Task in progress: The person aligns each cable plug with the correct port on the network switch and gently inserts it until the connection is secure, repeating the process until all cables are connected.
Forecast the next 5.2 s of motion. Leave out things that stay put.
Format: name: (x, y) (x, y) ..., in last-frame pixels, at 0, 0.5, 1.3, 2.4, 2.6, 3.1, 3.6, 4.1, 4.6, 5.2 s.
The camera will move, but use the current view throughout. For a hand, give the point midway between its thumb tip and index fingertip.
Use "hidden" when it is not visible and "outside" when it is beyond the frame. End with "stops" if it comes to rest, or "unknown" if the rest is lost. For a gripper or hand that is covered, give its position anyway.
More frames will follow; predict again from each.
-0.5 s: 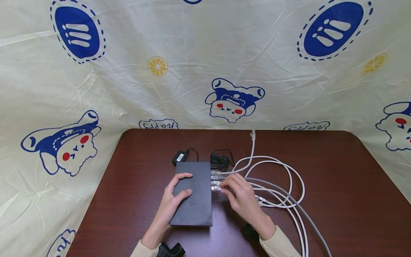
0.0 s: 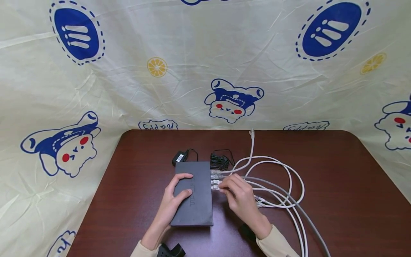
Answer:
white ethernet cable: hidden hidden hidden (257, 198) (257, 198) (257, 198) (257, 198) (258, 199) (261, 201) (267, 194)
right hand: (225, 185) (225, 185) (235, 185) (262, 188) (265, 190) (268, 193) (268, 197) (268, 200) (270, 200) (275, 194)

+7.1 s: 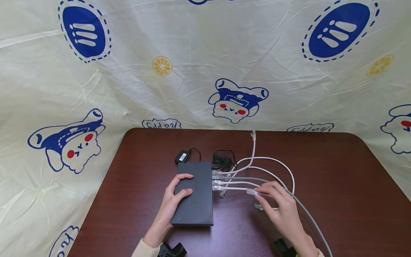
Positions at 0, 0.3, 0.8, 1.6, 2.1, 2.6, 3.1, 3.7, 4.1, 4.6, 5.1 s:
white ethernet cable: (254, 192) (248, 191) (237, 193) (229, 194) (224, 194) (221, 195) stops
right hand: (262, 192) (256, 191) (246, 193) (237, 193) (233, 193) (230, 192) stops

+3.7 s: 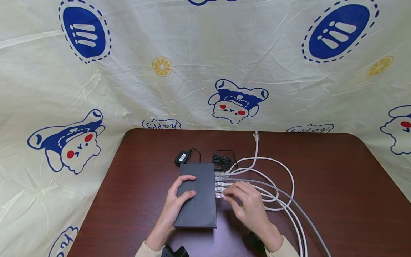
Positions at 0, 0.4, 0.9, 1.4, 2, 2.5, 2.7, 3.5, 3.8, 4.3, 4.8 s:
right hand: (230, 193) (229, 194) (228, 194) (227, 193) (225, 193) (227, 192) (229, 191) (243, 191) (249, 191) (262, 196) (271, 199)

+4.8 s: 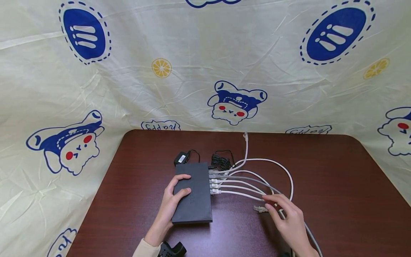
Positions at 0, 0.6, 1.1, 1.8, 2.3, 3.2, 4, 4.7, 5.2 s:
white ethernet cable: (261, 209) (261, 209) (261, 208) (261, 213) (260, 213) (256, 209) (248, 206) (234, 207) (229, 206)
right hand: (270, 199) (272, 206) (271, 209) (270, 214) (270, 213) (264, 210) (256, 206) (243, 205) (238, 204)

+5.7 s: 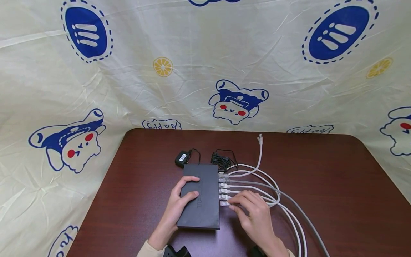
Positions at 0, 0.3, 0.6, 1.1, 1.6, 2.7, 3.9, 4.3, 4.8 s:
white ethernet cable: (225, 203) (225, 204) (224, 203) (224, 204) (224, 204) (228, 206) (229, 204) (236, 209) (236, 209)

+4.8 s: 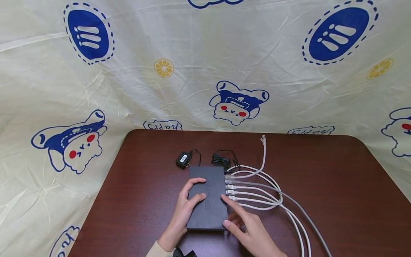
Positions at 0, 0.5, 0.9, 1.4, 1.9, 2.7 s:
dark gray network switch: (207, 198) (209, 199) (210, 203) (210, 209) (210, 213) (211, 208)
left hand: (213, 186) (214, 187) (216, 190) (215, 195) (216, 199) (216, 195)
right hand: (229, 206) (229, 210) (231, 214) (230, 217) (228, 223) (227, 218)

